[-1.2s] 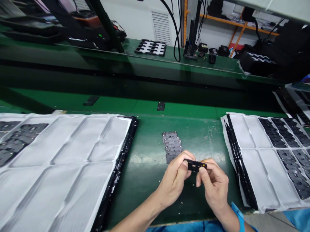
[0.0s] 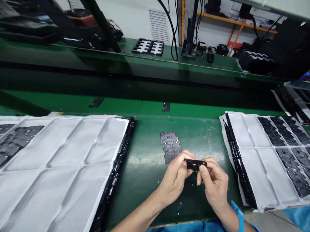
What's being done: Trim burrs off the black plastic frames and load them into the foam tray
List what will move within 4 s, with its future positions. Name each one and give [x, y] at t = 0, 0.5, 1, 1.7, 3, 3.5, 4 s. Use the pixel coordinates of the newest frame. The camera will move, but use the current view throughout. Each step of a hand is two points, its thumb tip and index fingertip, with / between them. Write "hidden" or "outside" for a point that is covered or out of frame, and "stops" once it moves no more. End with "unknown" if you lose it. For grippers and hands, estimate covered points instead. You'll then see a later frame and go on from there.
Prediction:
black plastic frame: [195, 164] [198, 160] [197, 162] [197, 164] [197, 166] [194, 168] [175, 157]
left hand: [186, 159]/[194, 170] [192, 163]/[197, 158] [192, 158]/[199, 163] [191, 159]/[199, 162] [192, 165]/[199, 167] [190, 170]/[196, 169] [169, 157]/[172, 159]
right hand: [202, 166]/[197, 171] [206, 163]/[203, 168] [204, 165]/[200, 169] [201, 164]/[197, 163] [206, 163]/[198, 164] [202, 162]/[195, 167] [181, 157]/[177, 153]

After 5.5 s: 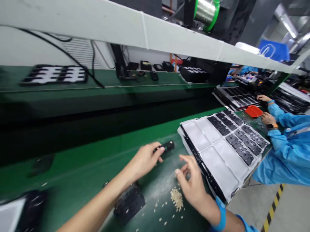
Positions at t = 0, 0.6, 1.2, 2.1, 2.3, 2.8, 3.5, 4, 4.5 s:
black plastic frame: [166, 148] [129, 217] [123, 216] [124, 218] [128, 216] [117, 223] [106, 231] [116, 220] [104, 228]
left hand: [164, 148]/[163, 155] [147, 212]/[151, 225] [145, 211]/[146, 228] [147, 211]/[146, 227] [148, 212]/[146, 230] [143, 212]/[145, 227] [134, 206]/[135, 227] [140, 214]/[142, 226] [144, 198]/[150, 202]
right hand: [178, 172]/[177, 159] [160, 193]/[152, 203] [159, 196]/[149, 206] [161, 195]/[152, 204] [160, 194]/[152, 206] [159, 200]/[150, 205] [157, 204]/[147, 211] [163, 194]/[158, 203] [163, 195]/[158, 204]

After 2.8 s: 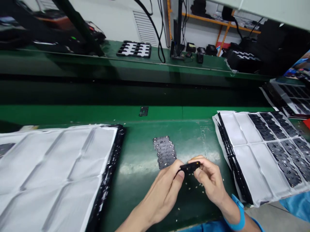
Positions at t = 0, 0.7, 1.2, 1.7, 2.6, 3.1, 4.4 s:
black plastic frame: [189, 168] [187, 167] [191, 165] [191, 164] [188, 166] [187, 167] [184, 172]
left hand: [183, 170]/[182, 181] [177, 162]/[175, 176] [179, 170]/[180, 179] [185, 160]/[188, 165] [181, 162]/[187, 166] [181, 163]/[185, 169] [177, 173]/[182, 175]
right hand: [196, 168]/[188, 168] [193, 170]/[185, 171] [198, 164]/[193, 170] [198, 165]/[193, 170] [195, 167]/[190, 173] [194, 168]/[190, 176] [188, 166]/[187, 171]

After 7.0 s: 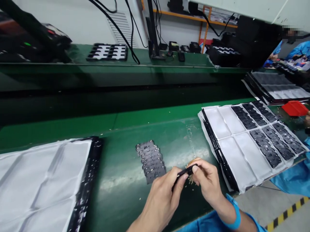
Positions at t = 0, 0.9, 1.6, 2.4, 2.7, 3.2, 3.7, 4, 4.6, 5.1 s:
black plastic frame: [186, 171] [169, 171] [160, 174] [165, 166] [164, 168] [164, 173] [162, 175] [161, 176] [163, 178] [156, 184]
left hand: [184, 174]/[184, 185] [173, 172]/[174, 185] [167, 168]/[167, 183] [169, 164]/[176, 170] [172, 164]/[181, 166] [171, 169]/[182, 168] [170, 170]/[182, 170] [168, 169]/[179, 173] [169, 173]/[180, 175] [167, 181]/[175, 179]
right hand: [193, 166]/[188, 171] [186, 167]/[183, 172] [183, 171]/[177, 174] [187, 164]/[183, 169] [186, 167]/[181, 172] [186, 170]/[181, 175] [186, 172]/[180, 176] [185, 174]/[178, 177] [186, 169]/[183, 174] [180, 170]/[181, 177]

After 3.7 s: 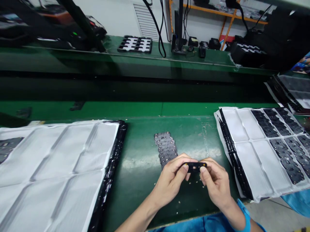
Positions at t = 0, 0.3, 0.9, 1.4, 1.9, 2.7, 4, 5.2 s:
black plastic frame: [195, 166] [194, 167] [195, 170] [189, 173] [171, 164] hidden hidden hidden
stack of black plastic frames: [167, 151] [167, 151] [167, 151] [167, 151] [167, 151] [164, 168] [155, 179] [167, 170]
left hand: [189, 163]/[199, 165] [187, 162]/[196, 168] [188, 166]/[196, 169] [184, 173]/[191, 173] [162, 163]/[166, 163] [154, 168]/[158, 169] [147, 178]/[150, 180] [167, 174]/[170, 170]
right hand: [202, 168]/[196, 170] [201, 170]/[194, 171] [203, 165]/[198, 169] [196, 165]/[195, 172] [188, 168]/[180, 169] [191, 165]/[184, 162] [179, 155]/[172, 158] [184, 163]/[173, 166]

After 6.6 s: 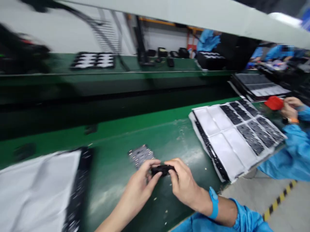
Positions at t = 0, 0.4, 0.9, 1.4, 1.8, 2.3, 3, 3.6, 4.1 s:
stack of black plastic frames: [162, 170] [229, 149] [246, 150] [241, 141] [238, 138] [235, 136] [241, 151] [244, 155] [245, 155]
black plastic frame: hidden hidden hidden [257, 152] [247, 152] [249, 151] [248, 159] stops
left hand: [161, 171]/[161, 166] [232, 147]/[231, 145] [251, 147]/[249, 147] [242, 140]/[245, 138] [240, 139]/[243, 137] [237, 137]/[240, 134] [247, 150]/[245, 148] [248, 149]/[246, 145] [246, 148]/[243, 143]
right hand: [173, 170]/[163, 166] [229, 160]/[232, 152] [249, 158]/[254, 152] [260, 157]/[257, 153] [246, 155]/[244, 147] [247, 146]/[242, 142] [253, 158]/[250, 150] [253, 157]/[246, 147] [248, 160]/[248, 149]

